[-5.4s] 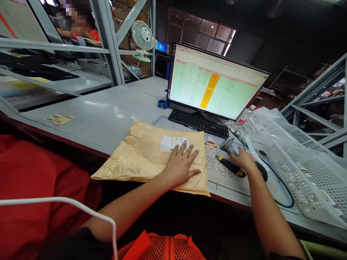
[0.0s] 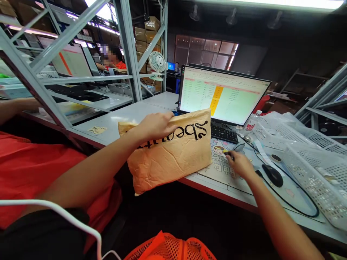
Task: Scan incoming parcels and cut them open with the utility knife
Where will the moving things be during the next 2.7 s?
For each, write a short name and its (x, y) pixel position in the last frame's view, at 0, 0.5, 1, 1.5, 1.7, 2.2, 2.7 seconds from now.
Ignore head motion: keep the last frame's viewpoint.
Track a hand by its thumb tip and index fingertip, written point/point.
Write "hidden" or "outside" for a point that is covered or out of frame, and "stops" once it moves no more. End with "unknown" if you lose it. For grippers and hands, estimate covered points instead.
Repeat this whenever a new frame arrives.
yellow padded mailer: (169, 152) (171, 151) (161, 148) (169, 145) (173, 141) (167, 144) (159, 151)
black and yellow utility knife: (229, 155) (229, 159) (230, 165) stops
left hand: (175, 125)/(170, 122) (194, 118)/(192, 121) (171, 112)/(169, 112) unknown
right hand: (229, 154)/(230, 151) (196, 134)/(194, 121) (180, 149)/(185, 157) (190, 150)/(195, 153) (162, 139)/(167, 139) (151, 149)/(160, 149) (169, 174)/(171, 175)

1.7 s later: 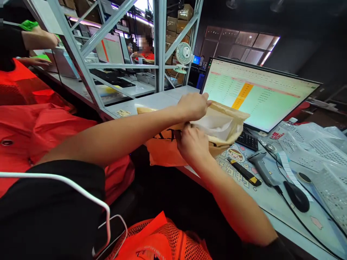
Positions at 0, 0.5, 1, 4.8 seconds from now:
yellow padded mailer: (187, 136) (181, 138) (173, 143) hidden
left hand: (209, 105)/(202, 102) (178, 108)/(173, 110) (180, 109)/(177, 95) (186, 99)/(191, 95)
right hand: (179, 131)/(183, 132) (167, 139)/(175, 141) (180, 167)/(181, 168) (276, 164)/(277, 167)

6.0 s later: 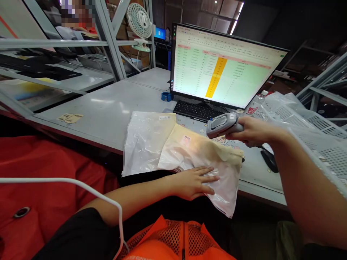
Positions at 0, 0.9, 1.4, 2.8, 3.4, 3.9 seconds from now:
gray barcode scanner: hidden (190, 108) (187, 109) (255, 152) stops
frosted white garment bag: (203, 162) (211, 172) (208, 174) (199, 164) stops
left hand: (205, 196)/(213, 194) (187, 159)/(187, 144) (188, 159)/(187, 144) (177, 149)/(175, 138) stops

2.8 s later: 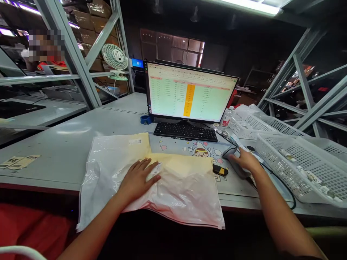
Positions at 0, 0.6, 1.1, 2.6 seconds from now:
frosted white garment bag: (183, 188) (183, 188) (183, 188) (139, 166)
left hand: (159, 175)/(157, 163) (160, 175)/(157, 163) (160, 175)/(157, 163) (118, 145)/(111, 144)
right hand: (228, 154)/(235, 146) (198, 138)/(198, 134) unknown

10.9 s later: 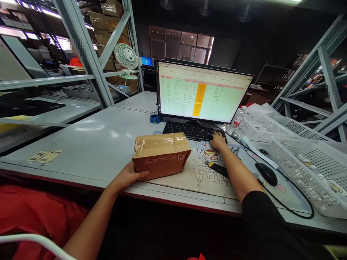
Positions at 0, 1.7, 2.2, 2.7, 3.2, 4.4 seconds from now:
black and yellow utility knife: (218, 169) (218, 169) (215, 167) (214, 156) (213, 156) (229, 184)
brown cardboard box: (161, 155) hidden (157, 162) (166, 154) (169, 154) (166, 148)
right hand: (213, 140)/(211, 137) (164, 195)/(165, 168) (218, 169)/(218, 163) (200, 143)/(203, 149) (198, 142)/(202, 150) (219, 169)/(219, 168)

